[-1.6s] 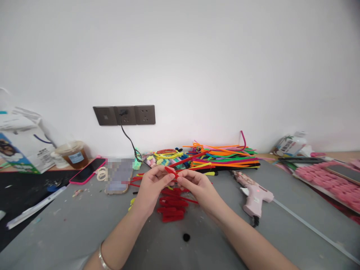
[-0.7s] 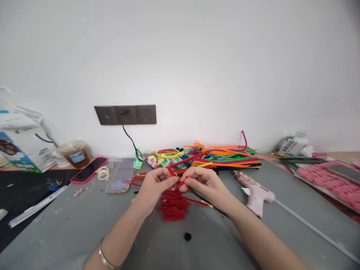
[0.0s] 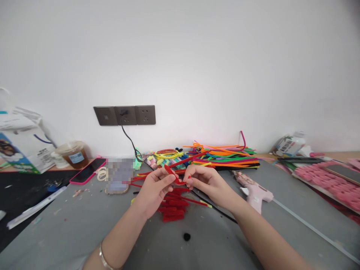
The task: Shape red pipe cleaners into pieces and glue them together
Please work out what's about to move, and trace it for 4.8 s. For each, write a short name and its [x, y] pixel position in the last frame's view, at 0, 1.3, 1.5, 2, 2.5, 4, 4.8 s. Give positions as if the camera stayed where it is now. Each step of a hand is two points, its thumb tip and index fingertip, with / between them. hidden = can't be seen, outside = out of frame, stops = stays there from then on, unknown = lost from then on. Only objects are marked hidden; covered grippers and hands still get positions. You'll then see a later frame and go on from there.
folded red pipe cleaner: [174, 176] [183, 184] [183, 186] [179, 178] [177, 181] [177, 178] [178, 177]
red pipe cleaner: hidden hidden hidden hidden hidden [208, 162] [236, 165]
left hand: [177, 174]/[172, 177] [186, 188]/[179, 188] [187, 190]/[181, 190] [181, 182]/[180, 179] [175, 182]/[178, 184] [175, 179]/[175, 176] [174, 177]/[175, 176]
right hand: [184, 179]/[187, 184] [184, 186]/[186, 181] [183, 187]/[181, 180] [181, 176]/[184, 178] [179, 181]/[180, 183] [198, 163]/[200, 165] [190, 170]/[193, 173]

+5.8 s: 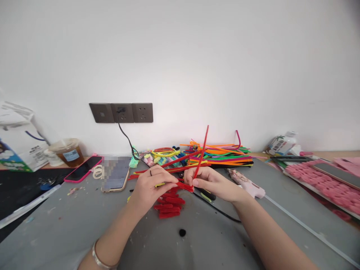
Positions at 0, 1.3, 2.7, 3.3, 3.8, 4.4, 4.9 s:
folded red pipe cleaner: [183, 186] [172, 192] hidden hidden hidden hidden hidden
red pipe cleaner: [201, 157] [207, 154] [219, 146] [203, 148] [226, 176] [222, 178] [223, 189]
left hand: [176, 182]/[179, 182] [171, 190]/[172, 189] [182, 184]/[180, 189] [177, 182]/[178, 187] [175, 170]/[173, 177] [176, 172]/[173, 173] [175, 172]/[171, 172]
right hand: [190, 181]/[190, 188] [186, 175]/[189, 177] [182, 172]/[189, 174] [181, 173]/[184, 170] [177, 176]/[181, 177] [176, 175]/[179, 178] [176, 176]/[180, 181]

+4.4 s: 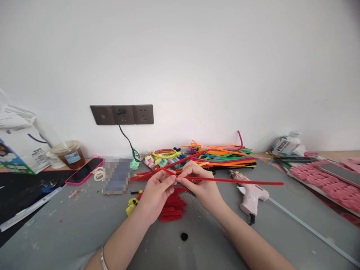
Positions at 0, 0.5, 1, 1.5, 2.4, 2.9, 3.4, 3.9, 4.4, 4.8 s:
red pipe cleaner: [224, 181] [225, 192] [202, 161] [193, 168] [200, 158] [197, 159] [196, 161] [191, 165] [187, 167] [206, 163]
left hand: [177, 174]/[174, 175] [176, 175]/[172, 174] [184, 185]/[165, 186] [192, 211]/[174, 196] [185, 188]/[177, 188] [187, 191]/[182, 187] [187, 193]/[184, 192] [184, 185]/[182, 191] [187, 190]/[184, 197] [180, 178]/[179, 181]
right hand: [177, 177]/[181, 180] [177, 178]/[181, 184] [183, 187]/[185, 188] [187, 201]/[188, 198] [178, 185]/[181, 183] [186, 174]/[186, 173] [185, 178]/[187, 176] [181, 179]/[183, 181] [183, 183]/[186, 184] [185, 176]/[189, 181]

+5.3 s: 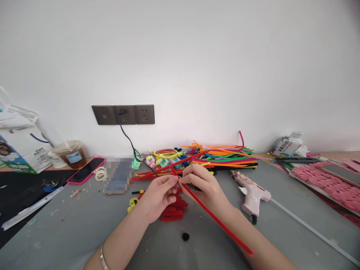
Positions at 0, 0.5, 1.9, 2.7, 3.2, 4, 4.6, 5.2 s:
red pipe cleaner: [207, 210] [195, 167] [188, 167] [190, 172] [188, 172] [193, 172] [199, 184] [190, 190]
left hand: [180, 176]/[177, 184] [182, 180]/[179, 189] [184, 186]/[183, 190] [181, 177]/[180, 179] [183, 181]/[181, 184] [183, 181]/[180, 184] [178, 172]/[178, 175] [175, 173]/[174, 173]
right hand: [183, 180]/[182, 188] [183, 180]/[184, 182] [181, 174]/[183, 173] [180, 178]/[182, 177] [180, 175]/[183, 176] [184, 176]/[184, 178] [189, 176]/[190, 183] [182, 184]/[181, 191]

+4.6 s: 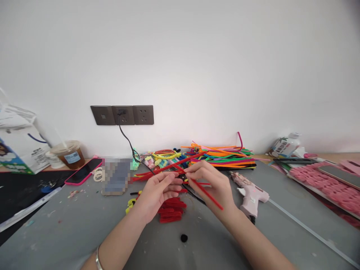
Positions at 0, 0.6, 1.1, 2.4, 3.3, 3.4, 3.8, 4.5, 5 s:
red pipe cleaner: [198, 185] [189, 191] [193, 185] [188, 186] [188, 183] [187, 184] [187, 188] [187, 181] [185, 179]
left hand: [177, 173]/[177, 175] [174, 174]/[173, 174] [177, 178]/[175, 179] [179, 176]/[176, 179] [181, 180]/[177, 185] [183, 183]/[178, 188] [188, 190]/[180, 192] [186, 190]/[186, 192] [183, 188]/[184, 193]
right hand: [188, 176]/[189, 183] [180, 185]/[180, 192] [183, 182]/[184, 189] [181, 184]/[183, 188] [183, 186]/[185, 187] [184, 188]/[187, 187] [187, 185]/[188, 184] [185, 183]/[187, 181] [184, 180]/[185, 182]

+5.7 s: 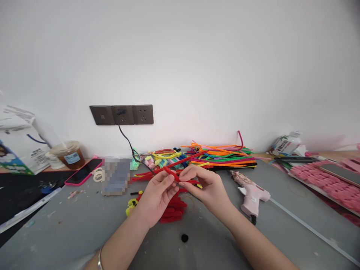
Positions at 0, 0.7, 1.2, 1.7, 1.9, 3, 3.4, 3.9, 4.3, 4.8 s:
red pipe cleaner: [177, 178] [178, 183] [185, 197] [188, 206] [187, 203] [179, 180] [179, 179] [171, 197] hidden hidden
red pipe cleaner: hidden hidden hidden hidden hidden hidden hidden hidden [173, 177] [207, 179]
left hand: [175, 174]/[173, 175] [180, 179]/[180, 182] [192, 208]/[187, 207] [196, 217]/[191, 217] [197, 214]/[189, 216] [180, 186]/[177, 194] [178, 181]/[178, 187] [175, 203]/[174, 198] [170, 181]/[171, 186] [175, 187]/[185, 179]
right hand: [181, 182]/[183, 184] [186, 187]/[184, 189] [188, 204]/[188, 196] [187, 200]/[189, 201] [186, 200]/[182, 190] [176, 182]/[180, 185] [178, 178]/[179, 183] [187, 172]/[188, 175] [188, 191]/[183, 191] [235, 184]/[232, 185]

